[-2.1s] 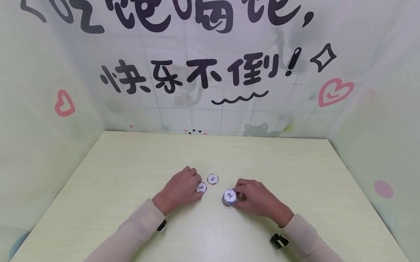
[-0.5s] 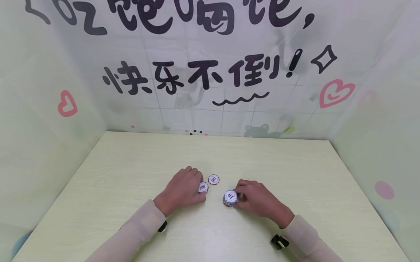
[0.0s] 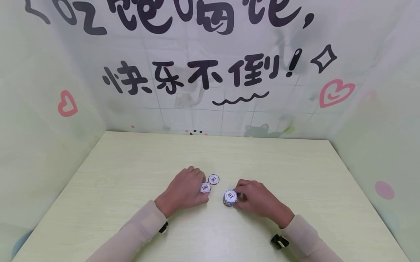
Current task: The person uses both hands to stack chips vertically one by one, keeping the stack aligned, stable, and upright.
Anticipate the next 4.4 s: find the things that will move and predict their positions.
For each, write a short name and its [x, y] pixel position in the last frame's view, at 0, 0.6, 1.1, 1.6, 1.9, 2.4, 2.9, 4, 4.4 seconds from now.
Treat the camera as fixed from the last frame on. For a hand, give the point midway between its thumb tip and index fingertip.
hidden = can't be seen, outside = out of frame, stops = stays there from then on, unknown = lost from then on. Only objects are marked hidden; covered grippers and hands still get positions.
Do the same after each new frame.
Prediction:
white 100 poker chip: [206, 188] [209, 187] [212, 186] [216, 189] [219, 190] [223, 192] [228, 194] stops
left hand: [197, 188] [202, 187] [205, 187] [209, 189] [211, 191] [216, 193] [220, 194] stops

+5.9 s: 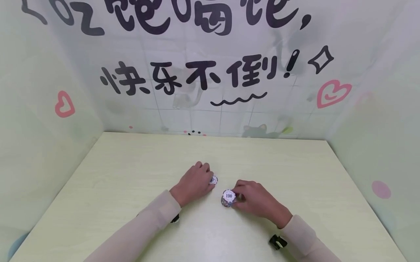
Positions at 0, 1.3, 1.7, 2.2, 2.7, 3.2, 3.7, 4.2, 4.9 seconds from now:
white 100 poker chip: [213, 180] [211, 184] [213, 186] [216, 188] [220, 189] [223, 191] [227, 193] stops
left hand: [206, 181] [203, 184] [206, 186] [209, 188] [213, 190] [217, 191] [219, 193] stops

